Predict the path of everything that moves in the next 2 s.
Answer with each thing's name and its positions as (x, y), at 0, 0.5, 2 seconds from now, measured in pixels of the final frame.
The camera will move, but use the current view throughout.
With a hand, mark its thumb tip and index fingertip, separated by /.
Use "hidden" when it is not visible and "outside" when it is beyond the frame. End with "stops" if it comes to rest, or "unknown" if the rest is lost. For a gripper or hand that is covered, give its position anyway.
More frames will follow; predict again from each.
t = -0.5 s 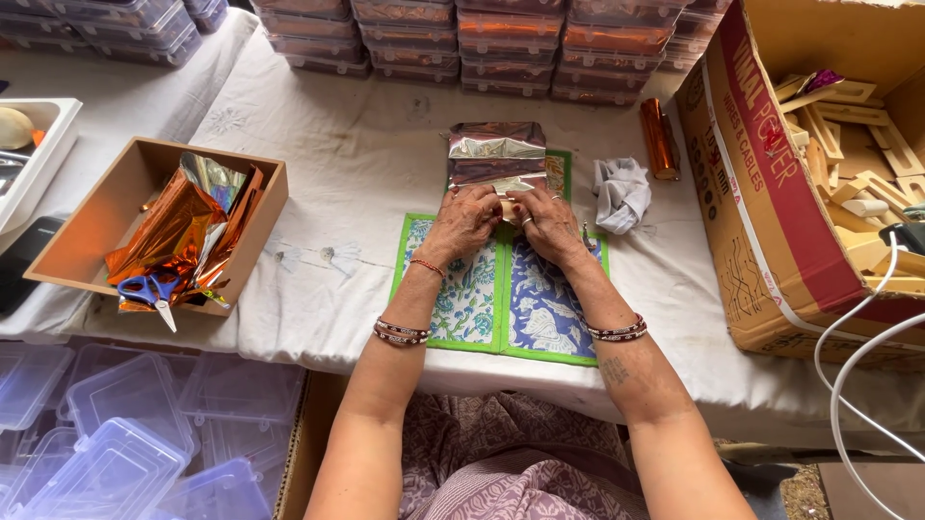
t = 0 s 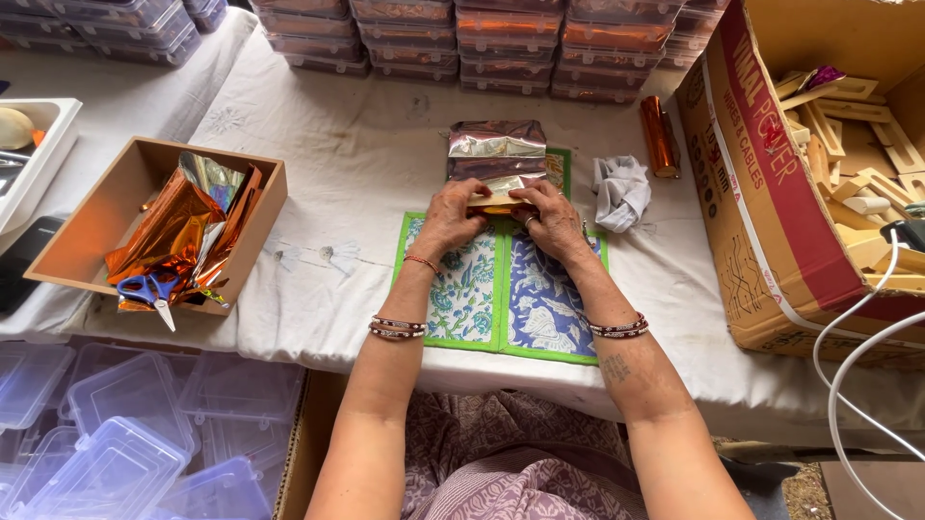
left hand: (489, 223)/(488, 197) (478, 187)/(478, 186) (481, 214)/(488, 186)

